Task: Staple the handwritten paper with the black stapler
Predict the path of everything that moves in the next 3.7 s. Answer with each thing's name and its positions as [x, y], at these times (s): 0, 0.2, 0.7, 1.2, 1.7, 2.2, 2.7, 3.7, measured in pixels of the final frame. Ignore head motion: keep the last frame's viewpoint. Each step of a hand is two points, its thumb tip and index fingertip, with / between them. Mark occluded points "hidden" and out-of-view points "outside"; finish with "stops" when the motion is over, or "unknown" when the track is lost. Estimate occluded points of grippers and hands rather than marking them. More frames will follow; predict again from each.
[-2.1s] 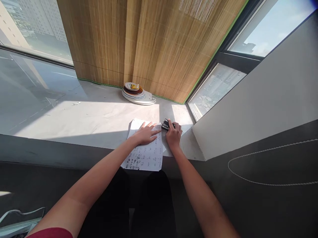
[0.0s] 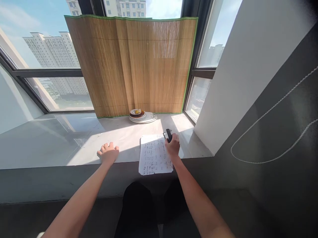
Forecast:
black stapler: [168, 136] [150, 141] [166, 140] [168, 142] [160, 143] [134, 145] [151, 143] [152, 141]
handwritten white paper: [155, 154] [155, 155] [171, 153] [170, 152] [162, 153] [136, 156] [154, 154] [154, 153]
left hand: [116, 146]/[113, 145] [116, 146]/[113, 145] [116, 146]/[113, 145] [116, 146]/[113, 145] [116, 147]/[113, 145] [111, 145]/[113, 144] [112, 146]/[113, 144] [143, 147]/[144, 141]
right hand: [168, 138]/[169, 136] [152, 144]/[152, 141] [166, 141]/[169, 141] [173, 133]/[171, 132] [160, 134]/[161, 130] [135, 135]/[136, 130] [152, 135]/[153, 129] [151, 141]/[152, 139]

